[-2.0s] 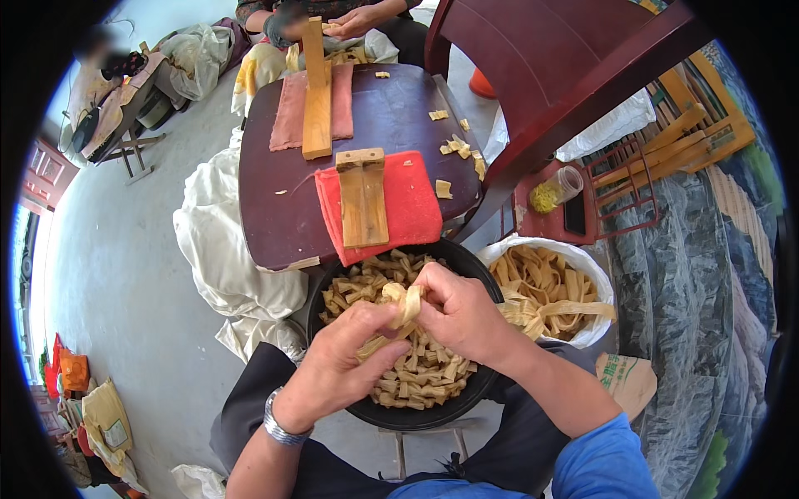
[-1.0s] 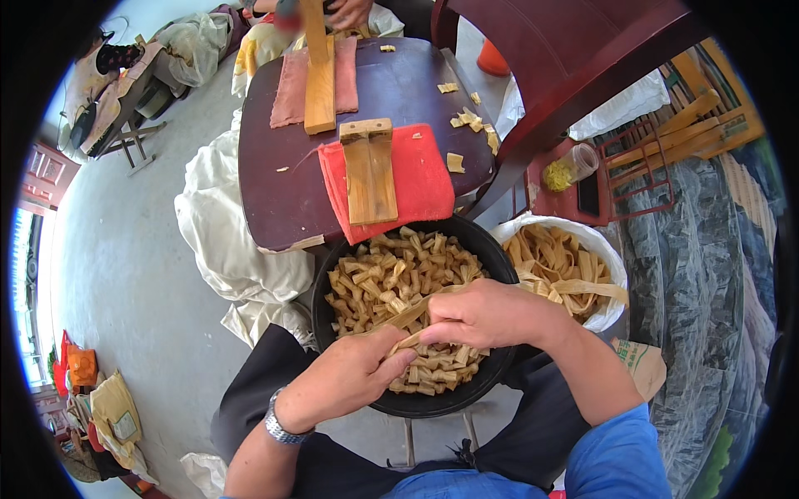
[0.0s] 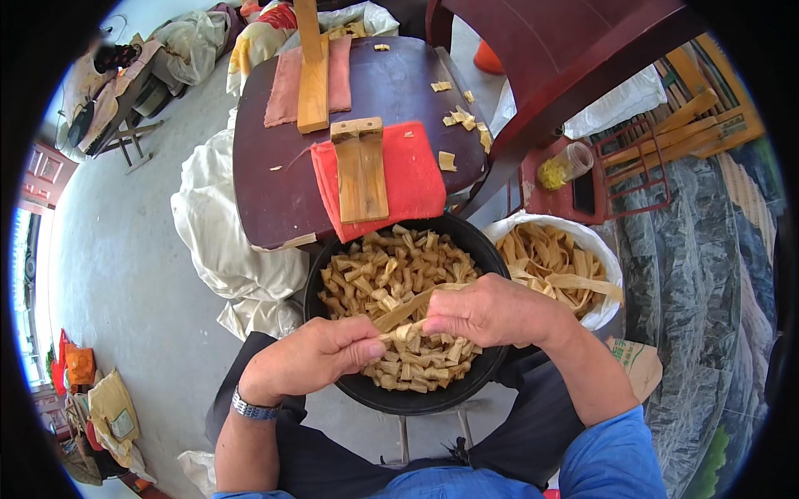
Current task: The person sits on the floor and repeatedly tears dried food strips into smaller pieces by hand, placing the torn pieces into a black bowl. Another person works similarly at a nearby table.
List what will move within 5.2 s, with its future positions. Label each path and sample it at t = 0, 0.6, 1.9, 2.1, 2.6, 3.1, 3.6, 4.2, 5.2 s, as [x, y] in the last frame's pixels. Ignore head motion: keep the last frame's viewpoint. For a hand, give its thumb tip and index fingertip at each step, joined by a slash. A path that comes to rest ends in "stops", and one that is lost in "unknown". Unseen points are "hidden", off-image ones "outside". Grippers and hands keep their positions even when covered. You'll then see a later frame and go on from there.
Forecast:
pale yellow tofu skin strip: [404, 333] [398, 205] [381, 261] [380, 263] [386, 257] [391, 235] [385, 257] [393, 257] [401, 316]
left hand: [384, 347]/[376, 353] [357, 208]/[364, 206] [380, 250]/[381, 276] [364, 246]/[376, 256] [313, 258]/[321, 263] [401, 280]/[416, 266] [371, 278]/[396, 255] [390, 300]/[381, 262] [397, 335]/[385, 328]
right hand: [433, 334]/[438, 323] [416, 217]/[420, 204] [386, 266]/[403, 255] [384, 268]/[407, 255] [451, 231]/[465, 273] [403, 277]/[383, 237] [393, 270]/[389, 264] [397, 263]/[405, 254] [421, 317]/[426, 317]

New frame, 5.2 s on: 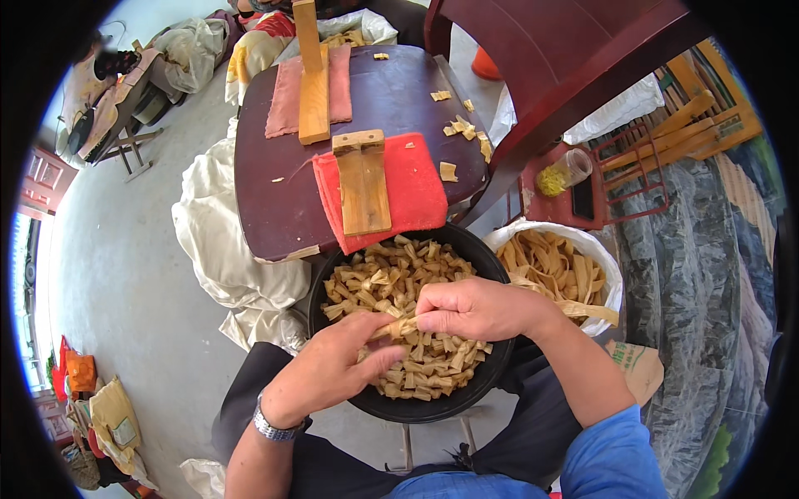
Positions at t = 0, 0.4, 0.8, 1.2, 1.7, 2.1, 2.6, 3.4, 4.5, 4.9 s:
pale yellow tofu skin strip: [402, 327] [400, 331] [403, 368] [402, 279] [374, 190] [378, 236] [386, 268] [369, 279] [382, 277] [379, 277]
left hand: [399, 345]/[386, 339] [380, 360]/[371, 360] [405, 386]/[400, 376] [369, 284]/[366, 291] [347, 189]/[346, 192] [356, 227]/[348, 226] [355, 236]/[366, 266] [306, 271]/[309, 277] [371, 293]/[396, 279] [373, 296]/[367, 268]
right hand: [422, 327]/[426, 327] [431, 330]/[426, 322] [420, 366]/[425, 363] [427, 303]/[422, 282] [399, 190]/[419, 200] [391, 242]/[413, 241] [395, 261]/[416, 252] [421, 273]/[448, 301] [391, 293]/[382, 281] [393, 293]/[395, 279]

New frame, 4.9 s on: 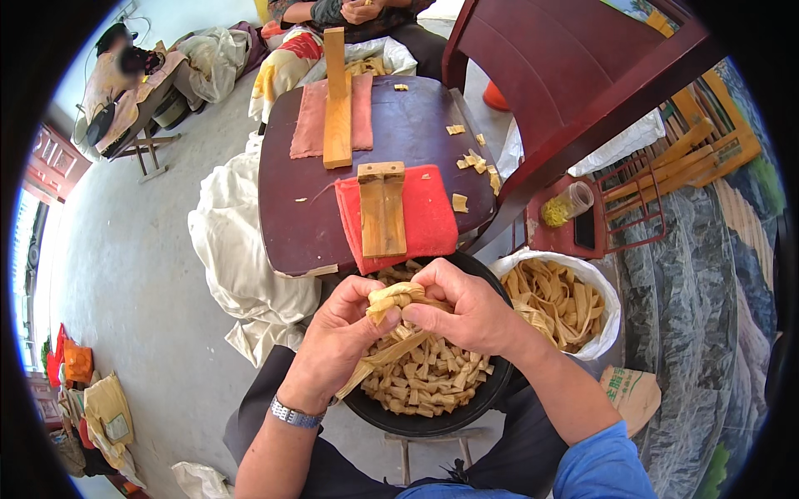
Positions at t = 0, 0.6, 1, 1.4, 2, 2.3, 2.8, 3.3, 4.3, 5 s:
pale yellow tofu skin strip: [397, 297] [432, 344] [431, 343] [422, 350] [423, 398] [422, 296] [403, 223] [392, 283] [408, 293] [399, 283]
left hand: [391, 313]/[386, 288] [413, 362]/[419, 337] [399, 371]/[390, 362] [408, 369]/[391, 369] [422, 415]/[417, 405] [390, 302]/[388, 306] [370, 231]/[366, 231] [405, 288]/[401, 278] [347, 296]/[352, 294] [393, 294]/[411, 280]
right hand: [409, 311]/[411, 300] [434, 361]/[432, 355] [451, 340]/[453, 342] [446, 343]/[448, 342] [441, 406]/[453, 399] [438, 314]/[435, 302] [416, 230]/[438, 239] [406, 291]/[416, 282] [465, 278]/[479, 313] [422, 310]/[418, 259]

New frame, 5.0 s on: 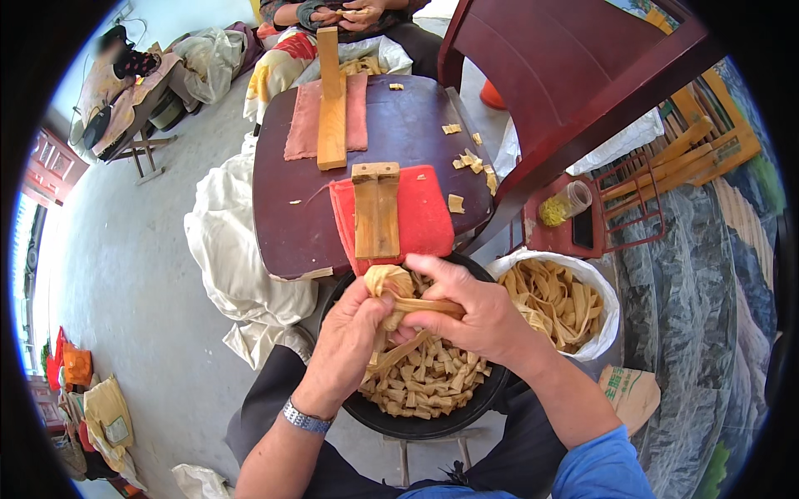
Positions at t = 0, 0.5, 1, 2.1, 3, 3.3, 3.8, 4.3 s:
pale yellow tofu skin strip: [393, 287] [405, 302] [413, 303] [408, 358] [418, 345] [412, 278] [385, 214] [392, 267]
left hand: [388, 298]/[406, 283] [400, 329]/[409, 305] [408, 339]/[405, 309] [414, 368]/[398, 356] [417, 353]/[395, 366] [379, 280]/[378, 294] [359, 214]/[359, 220] [381, 257]/[371, 255]
right hand: [416, 313]/[412, 263] [414, 309]/[406, 299] [414, 304]/[425, 296] [425, 356]/[425, 355] [436, 353]/[436, 344] [426, 300]/[426, 279] [408, 216]/[429, 219] [399, 278]/[404, 265]

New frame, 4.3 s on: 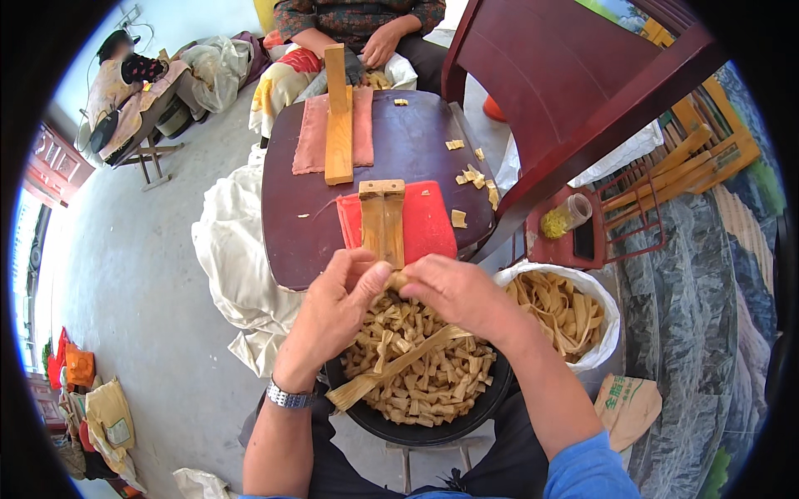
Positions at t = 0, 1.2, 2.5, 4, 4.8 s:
pale yellow tofu skin strip: [397, 279] [453, 273] [410, 318] [419, 352] [427, 388]
left hand: [387, 271]/[377, 268] [421, 328]/[424, 312] [404, 332]/[401, 314] [405, 371]/[386, 370] [416, 384]/[407, 394]
right hand: [404, 291]/[409, 278] [479, 275]/[446, 281] [427, 335]/[425, 314] [441, 341]/[448, 345] [436, 395]/[449, 390]

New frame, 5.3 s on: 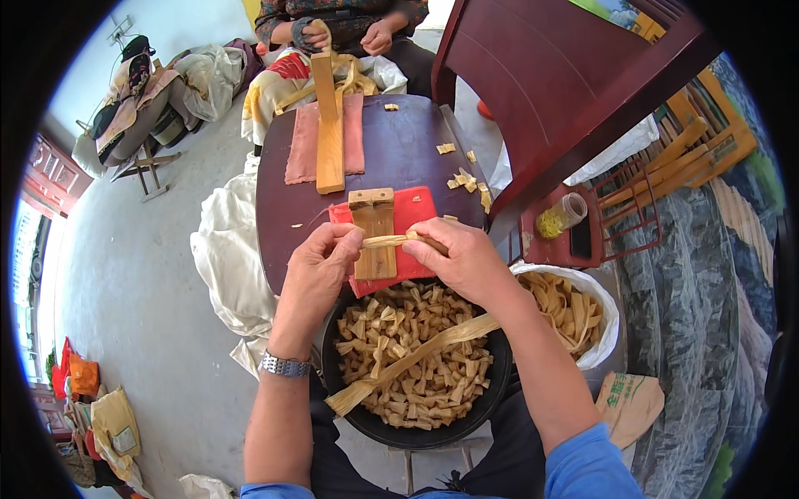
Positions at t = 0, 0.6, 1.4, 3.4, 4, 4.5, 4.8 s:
pale yellow tofu skin strip: [393, 240] [389, 285] [395, 345] [414, 344] [468, 302] [401, 313] [396, 321]
left hand: [357, 232]/[362, 241] [375, 277]/[367, 279] [383, 342]/[378, 336] [392, 338]/[391, 348] [415, 340]/[418, 323] [400, 329]/[414, 312] [395, 335]/[412, 328]
right hand: [409, 247]/[417, 239] [402, 291]/[423, 289] [417, 350]/[423, 347] [432, 354]/[445, 358] [484, 324]/[445, 314] [420, 347]/[407, 318] [408, 341]/[414, 307]

